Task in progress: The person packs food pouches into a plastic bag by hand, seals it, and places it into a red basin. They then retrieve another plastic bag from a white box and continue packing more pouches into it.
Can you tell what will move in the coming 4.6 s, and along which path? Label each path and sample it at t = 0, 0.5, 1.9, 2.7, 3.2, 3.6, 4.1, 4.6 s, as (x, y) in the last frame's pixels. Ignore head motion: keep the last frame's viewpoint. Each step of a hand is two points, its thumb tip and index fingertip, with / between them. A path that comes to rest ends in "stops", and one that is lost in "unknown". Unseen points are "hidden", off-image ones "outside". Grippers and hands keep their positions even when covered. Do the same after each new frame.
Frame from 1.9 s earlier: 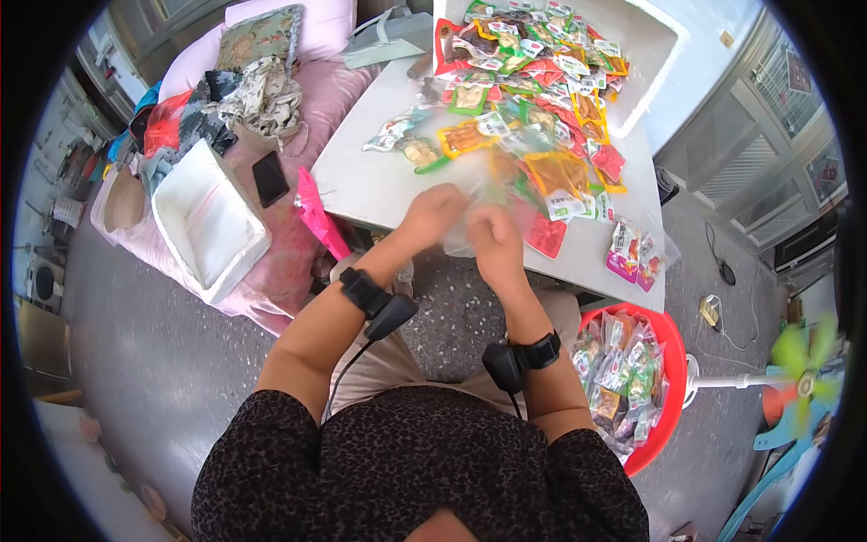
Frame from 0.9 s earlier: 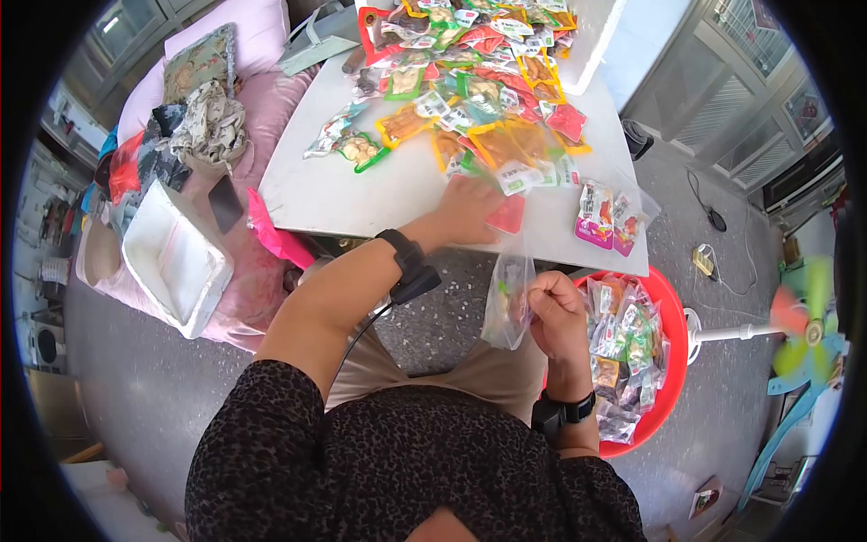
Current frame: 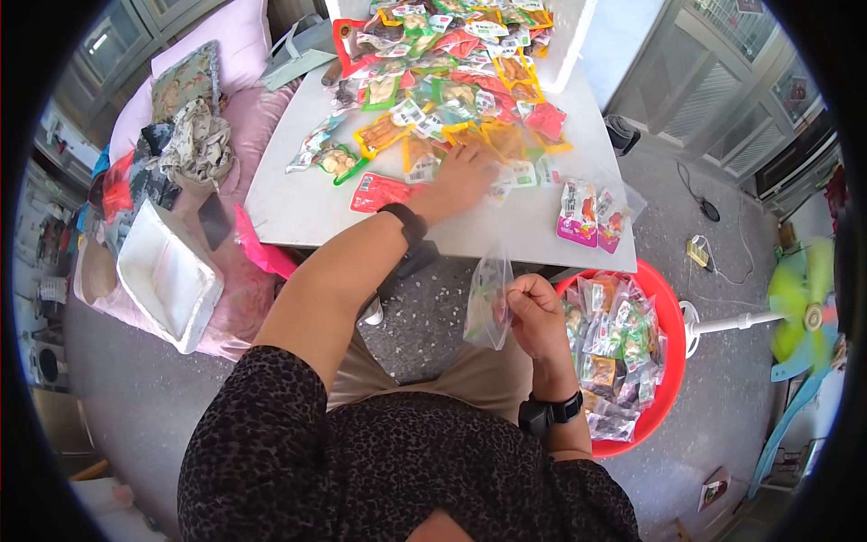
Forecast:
clear zip bag with pouches: (489, 298) hidden (445, 192) (427, 197) (427, 188) (423, 183) (469, 150) (474, 156)
orange-edged food pouch: (474, 146) (426, 155) (390, 136) stops
light blue food pouch: hidden (462, 126) (456, 119) (441, 157) (428, 177) (415, 201) stops
green-edged food pouch: (465, 98) (465, 98) (463, 94) (432, 133) (426, 142) (412, 135) stops
left hand: (482, 183)/(492, 171) (388, 184)/(392, 176) (433, 116)/(455, 99) (395, 166)/(408, 159) (394, 181)/(403, 174) (449, 123)/(451, 112) (398, 102)/(379, 96) (384, 97)/(375, 94)

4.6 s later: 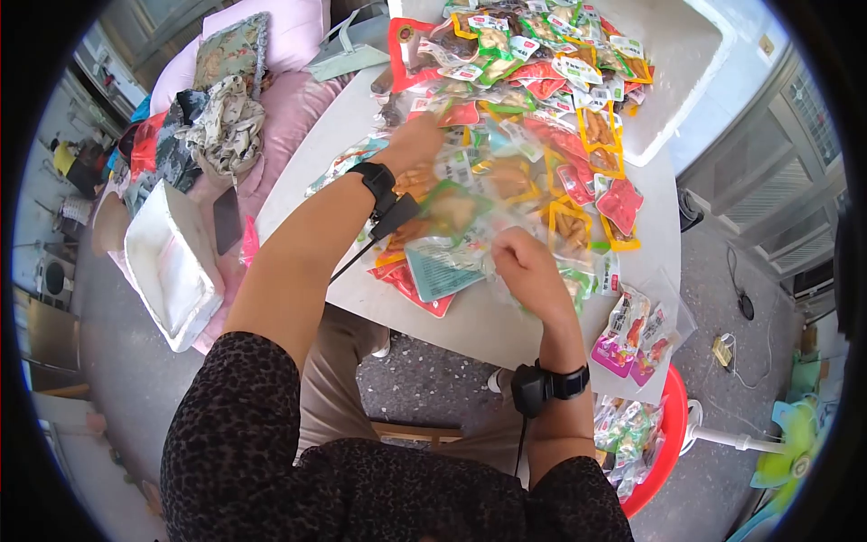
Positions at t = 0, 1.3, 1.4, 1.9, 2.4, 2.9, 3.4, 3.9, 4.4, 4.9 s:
clear zip bag with pouches: (528, 264) (525, 283) (529, 287) (518, 298) (510, 300) (514, 293) (525, 285) stops
green-edged chicken feet pouch: (436, 106) (425, 232) (414, 225) (427, 223) (433, 229) (382, 274) (383, 249) (402, 254) (400, 263) (415, 259)
left hand: (438, 131)/(428, 123) (412, 252)/(408, 241) (407, 249)/(395, 248) (421, 253)/(404, 255) (422, 266)/(416, 262) (335, 250)/(366, 248) (342, 254)/(350, 225) (364, 257)/(373, 228) (368, 267)/(375, 239) (384, 260)/(394, 233)
right hand: (503, 252)/(504, 250) (473, 259)/(469, 247) (473, 261)/(469, 249) (533, 239)/(530, 225) (465, 255)/(467, 236) (414, 303)/(418, 296) (460, 270)/(472, 250) (472, 264)/(470, 248) (461, 266)/(458, 249) (462, 263)/(465, 242)

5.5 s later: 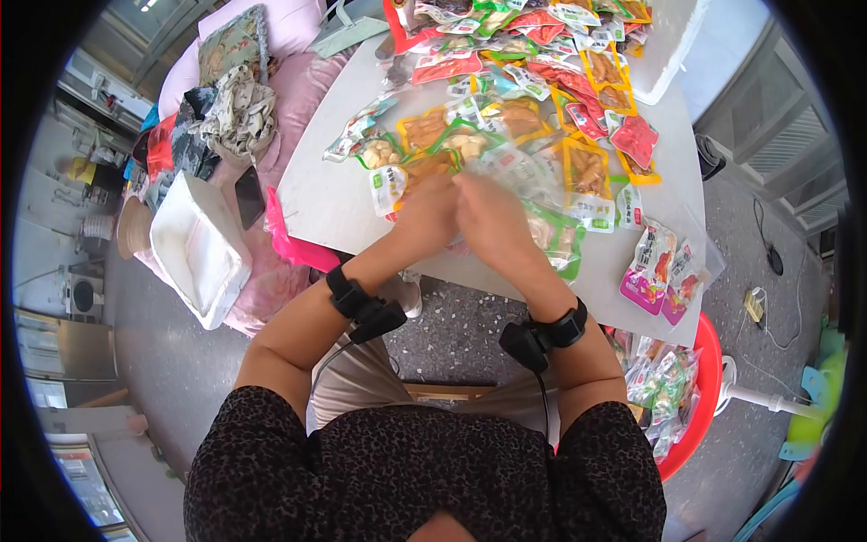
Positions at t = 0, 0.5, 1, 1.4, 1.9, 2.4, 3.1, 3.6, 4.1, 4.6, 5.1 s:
clear zip bag with pouches: (535, 210) (547, 213) (543, 207) (556, 204) (547, 214) (525, 217) (509, 223) (509, 222) (513, 227) (538, 231) (527, 225)
green-edged pouch with white label: hidden hidden (510, 42) (500, 24) (482, 56) (438, 109) (411, 189) (437, 220) (446, 230) (449, 243) (431, 223)
left hand: (461, 212)/(465, 198) (460, 225)/(463, 222) (515, 62)/(513, 53) (521, 57)/(514, 46) (450, 31)/(464, 27) (393, 90)/(410, 81) (415, 248)/(420, 234) (412, 204)/(414, 169) (429, 207)/(442, 161) (435, 211)/(445, 177) (404, 198)/(410, 187)
right hand: (467, 201)/(462, 180) (485, 194)/(479, 179) (481, 188)/(476, 176) (498, 180)/(492, 165) (485, 187)/(481, 174) (494, 188)/(488, 174) (491, 188)/(487, 174) (489, 188)/(485, 174) (488, 190)/(484, 176) (470, 206)/(463, 194) (494, 197)/(487, 184)

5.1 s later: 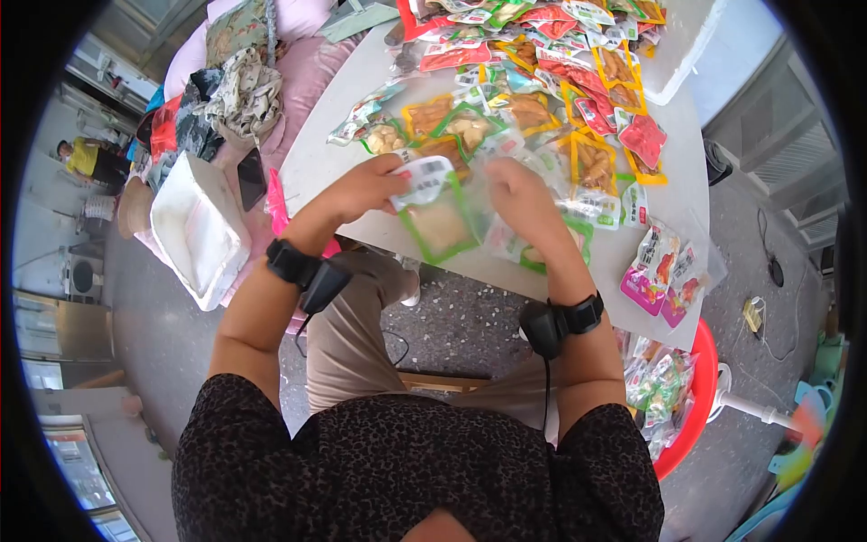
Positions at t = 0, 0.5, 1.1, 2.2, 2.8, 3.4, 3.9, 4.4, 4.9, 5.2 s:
clear zip bag with pouches: (531, 217) (539, 220) (546, 218) (544, 217) (527, 214) (501, 222) (431, 276) (391, 366) (513, 460) (628, 439)
green-edged pouch with white label: (433, 210) (417, 182) (430, 193) hidden hidden hidden hidden hidden hidden hidden
left hand: (407, 183)/(414, 173) (367, 179)/(377, 168) (395, 199)/(404, 183) (483, 202)/(497, 203) (482, 259)/(478, 239) (462, 208)/(454, 202) (397, 234)/(392, 217) (344, 335)/(348, 322) (401, 376)/(414, 371) (401, 323)/(413, 319)
right hand: (498, 186)/(492, 173) (486, 190)/(482, 177) (487, 185)/(484, 167) (477, 192)/(477, 176) (540, 271)/(538, 255) (537, 247)/(546, 237) (517, 237)/(524, 213) (466, 385)/(473, 367) (546, 473)/(549, 464) (663, 455)/(665, 452)

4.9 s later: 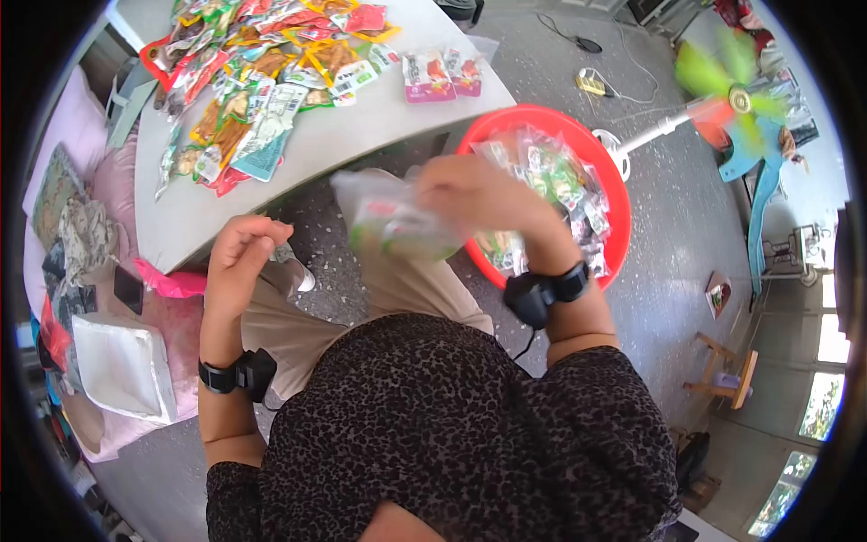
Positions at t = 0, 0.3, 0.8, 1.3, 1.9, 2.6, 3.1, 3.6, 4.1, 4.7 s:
clear zip bag with pouches: (393, 217) (529, 189) (492, 216) hidden hidden hidden hidden hidden hidden hidden
empty clear zip bag: hidden hidden hidden hidden (125, 366) (117, 368) (206, 288) (232, 278) (198, 216) (191, 198)
left hand: (267, 240)/(270, 225) (265, 240)/(270, 229) (264, 260)/(266, 253) (181, 278)/(180, 273) (143, 360)/(138, 364) (97, 366)/(102, 362) (137, 287)/(150, 254) (170, 295)/(185, 274) (151, 240)/(150, 241) (226, 204)/(219, 201)
right hand: (428, 200)/(425, 196) (570, 172)/(570, 171) (493, 242)/(494, 239) (379, 184)/(378, 179) (365, 201)/(361, 195) (363, 193)/(360, 190) (249, 220)/(234, 231) (271, 235)/(272, 238) (228, 183)/(232, 184) (218, 188)/(217, 189)

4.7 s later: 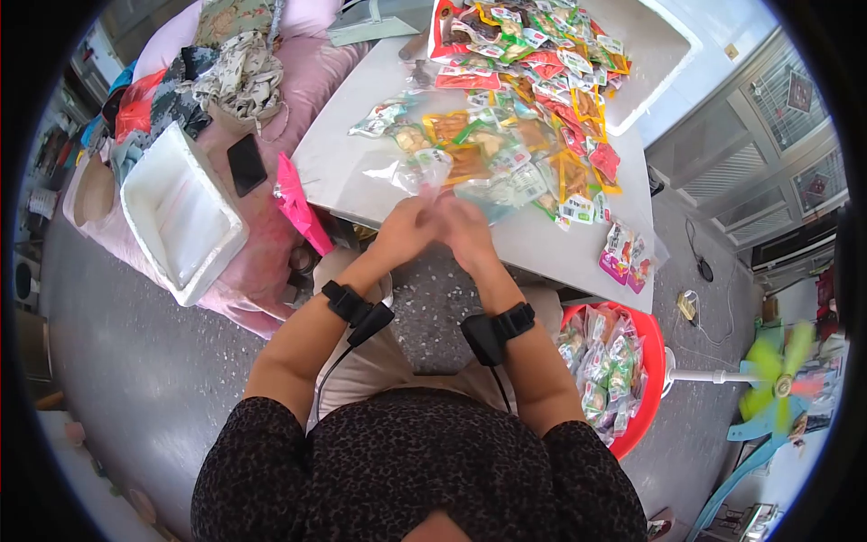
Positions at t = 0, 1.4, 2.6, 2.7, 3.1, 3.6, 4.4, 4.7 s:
light blue food pouch: (508, 191) (508, 191) (508, 191) (513, 189) (517, 183) (519, 194) (546, 227) (506, 254)
empty clear zip bag: (410, 183) (397, 202) (384, 190) (378, 194) (375, 191) (377, 191) (385, 191) (398, 202)
left hand: (435, 220)/(428, 210) (441, 224)/(440, 226) (421, 213)/(415, 213) (425, 213)/(418, 212) (425, 213)/(418, 213) (425, 213)/(419, 210) (426, 213)/(423, 195) (456, 215)/(466, 193)
right hand: (446, 206)/(439, 201) (448, 212)/(442, 215) (450, 216)/(460, 197) (459, 215)/(477, 192) (461, 212)/(477, 192) (501, 220)/(501, 213) (587, 225)/(579, 214) (524, 223)/(517, 218)

